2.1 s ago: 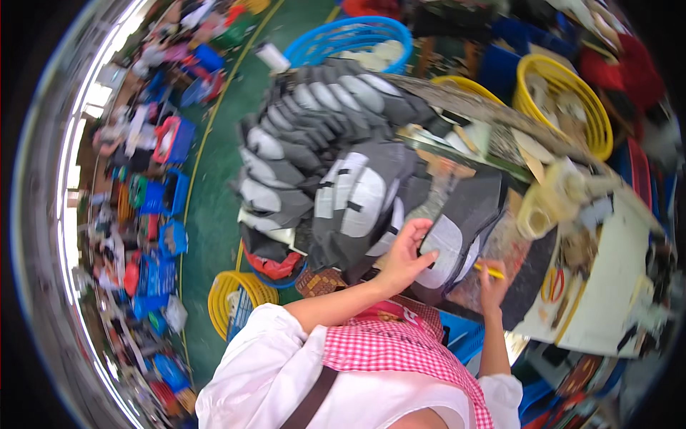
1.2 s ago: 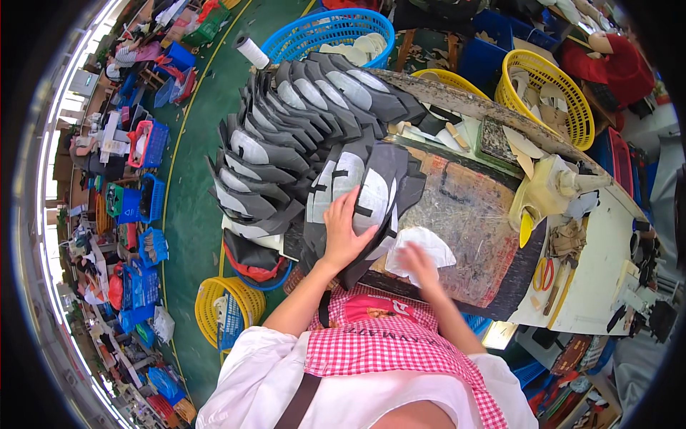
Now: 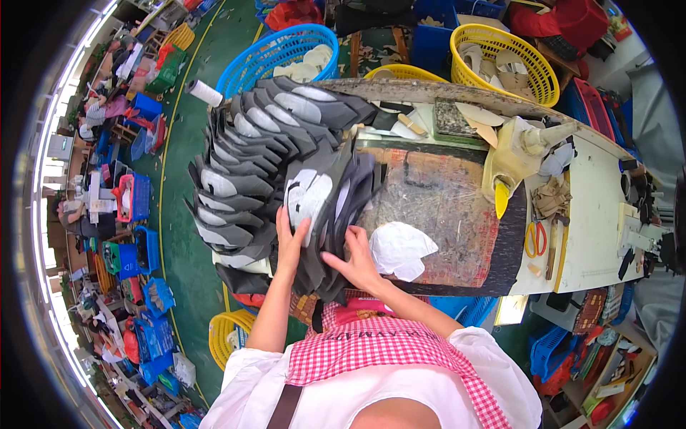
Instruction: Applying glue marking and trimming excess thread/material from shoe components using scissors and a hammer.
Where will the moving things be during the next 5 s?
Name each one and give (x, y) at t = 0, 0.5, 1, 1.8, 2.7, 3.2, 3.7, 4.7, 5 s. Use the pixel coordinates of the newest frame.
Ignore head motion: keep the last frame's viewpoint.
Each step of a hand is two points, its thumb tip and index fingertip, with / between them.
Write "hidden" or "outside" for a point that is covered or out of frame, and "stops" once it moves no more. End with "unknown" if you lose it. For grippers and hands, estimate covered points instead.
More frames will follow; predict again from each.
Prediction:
yellow glue brush: (502, 199) (502, 199) (502, 199) (502, 199) (479, 216) (440, 168) (450, 265) (456, 250) (517, 207)
thick stack of grey shoe panels: (324, 214) (311, 203) (389, 223) (391, 228) (399, 222) stops
grey shoe panel with white patch: hidden hidden hidden (412, 236) (405, 224) (401, 225) (403, 224) (360, 155) (400, 100)
left hand: (305, 220)/(284, 204) (286, 227)/(271, 202) (395, 267)/(365, 232) (405, 237)/(389, 200) (393, 211)/(389, 192) (392, 210)/(384, 190) (388, 214)/(378, 189) (325, 155)/(320, 127) (385, 88)/(383, 78)
right hand: (324, 258)/(346, 227) (329, 250)/(334, 203) (412, 255)/(420, 228) (449, 239)/(466, 217) (478, 212)/(480, 214) (434, 163)/(438, 166) (443, 270)/(455, 263) (452, 247)/(456, 248) (510, 204)/(510, 203)

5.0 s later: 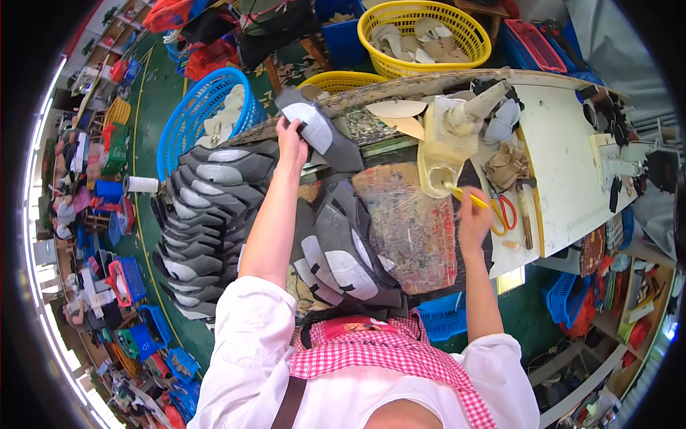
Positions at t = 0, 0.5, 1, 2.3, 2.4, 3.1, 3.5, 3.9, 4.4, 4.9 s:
yellow glue brush: (469, 197) (390, 258) (416, 289) (469, 204) (465, 196) (389, 208) (423, 280) (398, 268) (444, 181) (381, 207)
grey shoe panel with white patch: (350, 271) (351, 272) (354, 273) (296, 128) (297, 128) (300, 122) stops
grey shoe panel with white patch: hidden hidden hidden (353, 253) (353, 253) (357, 253) (350, 255) (358, 297) (273, 134) (278, 127)
left hand: (298, 119)/(295, 108) (333, 251)/(321, 233) (338, 252)/(330, 247) (266, 109)/(261, 106) (265, 109)/(259, 109) (354, 249)/(328, 216) (348, 251)/(338, 229) (357, 310)/(354, 292) (251, 116)/(254, 112) (343, 250)/(320, 223)
right hand: (461, 196)/(462, 194) (399, 240)/(398, 241) (414, 287)/(418, 284) (458, 204)/(460, 206) (459, 193)/(461, 195) (391, 200)/(391, 204) (417, 281)/(421, 279) (393, 266)/(394, 264) (438, 176)/(443, 176) (378, 199)/(381, 204)

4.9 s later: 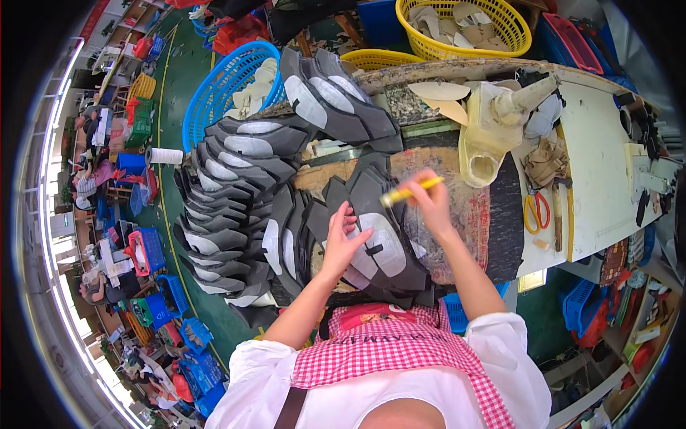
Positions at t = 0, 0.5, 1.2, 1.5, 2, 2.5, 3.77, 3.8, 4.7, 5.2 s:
yellow glue brush: (413, 190) (450, 263) (443, 241) (493, 195) (419, 231) (367, 193) (412, 268) (422, 255) (421, 197) (448, 272)
grey shoe panel with white patch: (382, 242) (380, 242) (377, 292) (271, 120) (286, 114) stops
grey shoe panel with white patch: (352, 247) (352, 247) (352, 247) (352, 247) (352, 247) (356, 245) (349, 249) (350, 250) (272, 126) (272, 126)
left hand: (370, 233)/(347, 203) (366, 223)/(344, 199) (364, 289)/(352, 258) (246, 107)/(229, 99) (333, 230)/(321, 203) (355, 239)/(338, 222) (340, 252)/(333, 231) (340, 254)/(333, 232) (376, 233)/(359, 210) (375, 234)/(364, 222)
right hand: (410, 182)/(412, 187) (446, 262)/(448, 261) (446, 236)/(447, 239) (491, 189)/(491, 192) (416, 224)/(418, 229) (361, 193)/(367, 190) (407, 261)/(407, 260) (416, 253)/(417, 252) (419, 186)/(419, 192) (444, 271)/(446, 269)

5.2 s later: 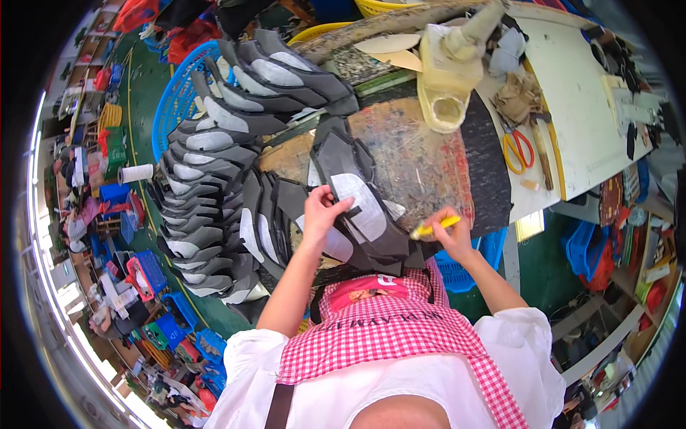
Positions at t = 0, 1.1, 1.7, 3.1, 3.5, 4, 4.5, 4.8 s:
yellow glue brush: (435, 226) (470, 106) (393, 156) (448, 109) (397, 174) (424, 240) (373, 149) (418, 173)
grey shoe panel with white patch: (359, 206) (209, 122) stops
grey shoe panel with white patch: hidden (367, 203) (358, 200) (193, 153) (202, 143) stops
grey shoe panel with white patch: hidden hidden hidden (349, 206) (354, 206) (354, 205) (350, 205) (272, 192)
left hand: (351, 200)/(338, 191) (235, 132)/(219, 122) (357, 206)/(329, 173) (186, 157)/(169, 154) (346, 206)/(331, 189) (349, 206)/(329, 184) (348, 212)/(326, 185) (269, 205)/(234, 173)
right hand: (430, 226)/(433, 224) (461, 98)/(468, 102) (386, 151)/(387, 151) (440, 106)/(444, 107) (390, 165)/(391, 168) (417, 240)/(421, 237) (368, 148)/(372, 146) (417, 169)/(418, 169)

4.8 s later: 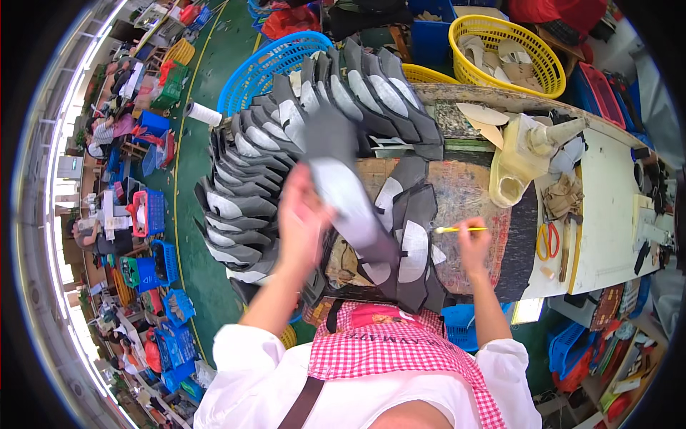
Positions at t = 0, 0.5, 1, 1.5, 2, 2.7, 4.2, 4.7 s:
yellow glue brush: (461, 230) (472, 222) (430, 296) (436, 305) (444, 261) (429, 228) (526, 215) (419, 240)
grey shoe panel with white patch: (343, 198) (272, 131) (272, 131) (272, 131) (272, 131) (272, 131) hidden hidden
grey shoe panel with white patch: (414, 250) (414, 250) (410, 252) (408, 251) (379, 265) (262, 138) hidden hidden
grey shoe panel with white patch: hidden hidden hidden hidden (413, 269) (409, 256) (297, 189) (256, 146)
left hand: (337, 209)/(312, 166) (381, 222)/(376, 198) (394, 242)/(393, 224) (403, 243)/(403, 227) (372, 271)/(367, 243) (391, 254)/(382, 231) (285, 196)/(260, 171) (352, 255)/(340, 240)
right hand: (461, 227)/(462, 226) (475, 218)/(472, 223) (426, 295)/(430, 292) (426, 305)/(432, 301) (439, 256)/(442, 254) (428, 222)/(428, 225) (521, 209)/(520, 209) (416, 239)/(413, 238)

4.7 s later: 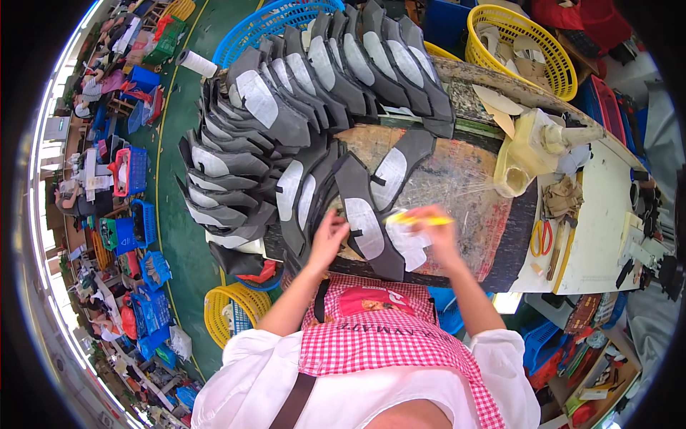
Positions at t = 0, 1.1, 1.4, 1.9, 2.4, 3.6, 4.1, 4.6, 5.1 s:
yellow glue brush: (422, 220) (418, 267) (425, 267) (412, 245) (507, 222) (435, 182) (415, 252) (365, 245) (397, 250)
grey shoe panel with white patch: (364, 226) (366, 226) (367, 231) (371, 225) (269, 161) (250, 113) stops
grey shoe panel with white patch: (390, 177) (390, 177) (390, 177) (390, 177) (390, 177) (390, 181) (360, 169) (231, 112) (231, 112)
small stack of grey shoe panels: (300, 194) (300, 194) (300, 194) (300, 194) (300, 194) (300, 194) (300, 194) (301, 194) (332, 206)
left hand: (347, 226)/(336, 208) (358, 221)/(353, 200) (357, 231)/(357, 209) (365, 219)/(367, 198) (252, 148)/(249, 126) (384, 177)/(385, 168) (346, 180)/(337, 158) (293, 218)/(288, 198) (340, 247)/(339, 222)
right hand: (419, 218)/(416, 217) (414, 268)/(415, 265) (416, 260)/(419, 261) (411, 238)/(410, 237) (498, 219)/(501, 217) (433, 175)/(433, 179) (412, 252)/(414, 247) (351, 234)/(351, 227) (370, 246)/(382, 241)

